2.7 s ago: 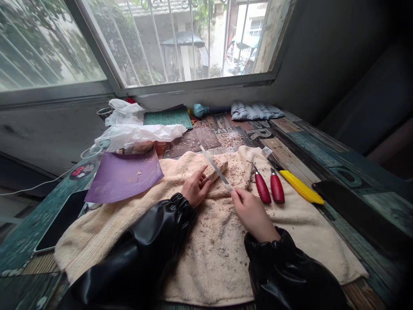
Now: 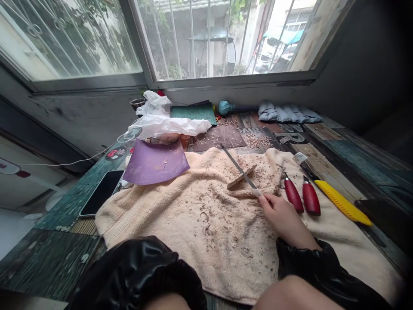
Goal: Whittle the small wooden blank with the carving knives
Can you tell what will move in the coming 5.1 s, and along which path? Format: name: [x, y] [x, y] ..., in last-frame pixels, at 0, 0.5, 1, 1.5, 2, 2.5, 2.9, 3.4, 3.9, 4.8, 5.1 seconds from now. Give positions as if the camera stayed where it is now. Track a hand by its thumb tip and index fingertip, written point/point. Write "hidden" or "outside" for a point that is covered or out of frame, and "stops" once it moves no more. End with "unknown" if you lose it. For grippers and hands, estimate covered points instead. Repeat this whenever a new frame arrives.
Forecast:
long thin blade with white handle: [250, 183] [250, 182] [249, 181] [248, 180] [250, 181] [251, 182] [250, 184] [245, 182] [242, 182] [244, 186] [243, 187]

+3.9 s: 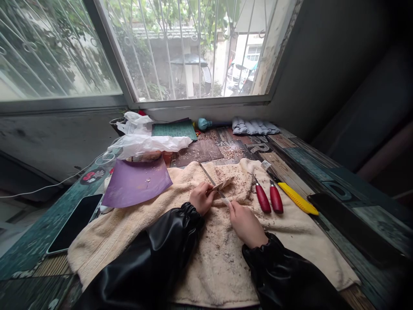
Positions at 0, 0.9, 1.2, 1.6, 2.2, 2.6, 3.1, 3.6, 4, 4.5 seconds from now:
long thin blade with white handle: [221, 193] [223, 196] [221, 197] [221, 195] [223, 201] [224, 201] [220, 195] [219, 195] [220, 195] [223, 200]
right hand: [230, 205]/[230, 212] [234, 211]/[233, 219] [233, 213]/[232, 223] [230, 207]/[229, 216] [230, 210]/[227, 218] [231, 211]/[228, 218] [226, 205]/[224, 211] [227, 206]/[225, 212] [228, 209]/[226, 215] [230, 211]/[227, 217]

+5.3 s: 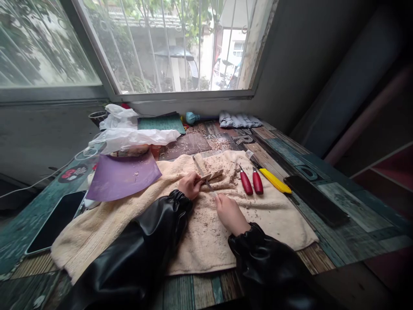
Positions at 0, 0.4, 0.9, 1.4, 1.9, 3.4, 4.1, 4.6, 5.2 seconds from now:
small notched wooden blank: [210, 177] [213, 179] [210, 175] [211, 185] [209, 175] [210, 174] [212, 177] [210, 174] [207, 168]
long thin blade with white handle: [210, 187] [210, 187] [210, 184] [211, 183] [204, 179] [208, 180] [210, 187] [205, 177] [203, 172]
left hand: [201, 181]/[200, 181] [203, 183]/[202, 183] [204, 184]/[202, 184] [208, 187]/[206, 186] [202, 181]/[200, 180] [203, 181]/[201, 182] [203, 181]/[201, 181] [203, 181]/[201, 181] [204, 179]/[202, 178]
right hand: [215, 195]/[213, 200] [216, 194]/[214, 201] [217, 195]/[216, 202] [216, 194]/[215, 200] [211, 186]/[210, 192] [217, 195]/[216, 203] [218, 198]/[217, 206] [212, 185]/[212, 191] [212, 182]/[213, 188]

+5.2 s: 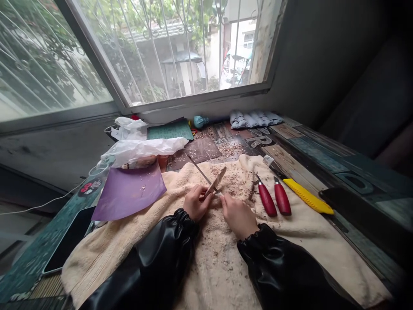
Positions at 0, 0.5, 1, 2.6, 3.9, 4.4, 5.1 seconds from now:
small notched wooden blank: [216, 182] [214, 179] [214, 179] [227, 189] [217, 186] [220, 187] [214, 184]
long thin blade with white handle: [212, 186] [211, 183] [212, 185] [253, 162] [247, 169] [245, 172] [232, 178]
left hand: [213, 195]/[211, 194] [213, 194]/[210, 195] [212, 192]/[210, 194] [217, 203]/[213, 184] [206, 188]/[204, 196] [207, 191]/[207, 188] [206, 191]/[205, 188]
right hand: [223, 199]/[225, 205] [221, 199]/[223, 203] [221, 198]/[222, 202] [245, 183]/[249, 189] [246, 184]/[245, 186] [244, 185]/[243, 188] [237, 192]/[235, 198]

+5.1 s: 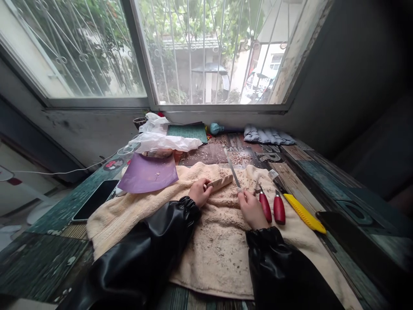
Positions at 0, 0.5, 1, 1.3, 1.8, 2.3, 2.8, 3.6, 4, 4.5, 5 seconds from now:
long thin blade with white handle: [237, 181] [229, 189] [228, 190] [228, 190] [228, 190] stops
left hand: [212, 188]/[211, 185] [213, 189]/[213, 186] [213, 190]/[214, 187] [214, 190]/[215, 187] [215, 191]/[217, 184] [222, 201]/[226, 186] stops
right hand: [239, 193]/[237, 198] [236, 200]/[233, 208] stops

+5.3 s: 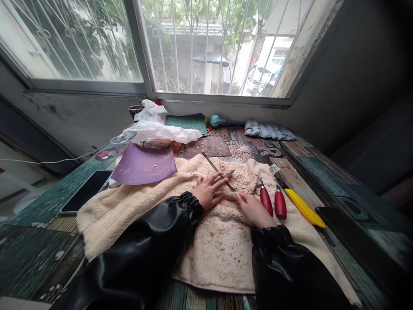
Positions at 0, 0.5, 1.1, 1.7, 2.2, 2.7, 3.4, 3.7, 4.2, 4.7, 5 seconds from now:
long thin blade with white handle: [230, 187] [225, 188] [225, 188] [226, 188] [225, 189] [224, 192] [219, 192] stops
left hand: [224, 196]/[228, 180] [223, 197]/[224, 183] [217, 184]/[217, 176] [216, 182]/[215, 181] [213, 181]/[214, 180] stops
right hand: [237, 196]/[235, 204] [233, 198]/[232, 206] [233, 198]/[232, 206] [236, 201]/[234, 204] [232, 199]/[232, 202] [233, 199]/[231, 204] [225, 205]/[224, 209] [223, 209]/[221, 211] [243, 191]/[242, 186] [219, 199]/[217, 201] [219, 197]/[218, 198]

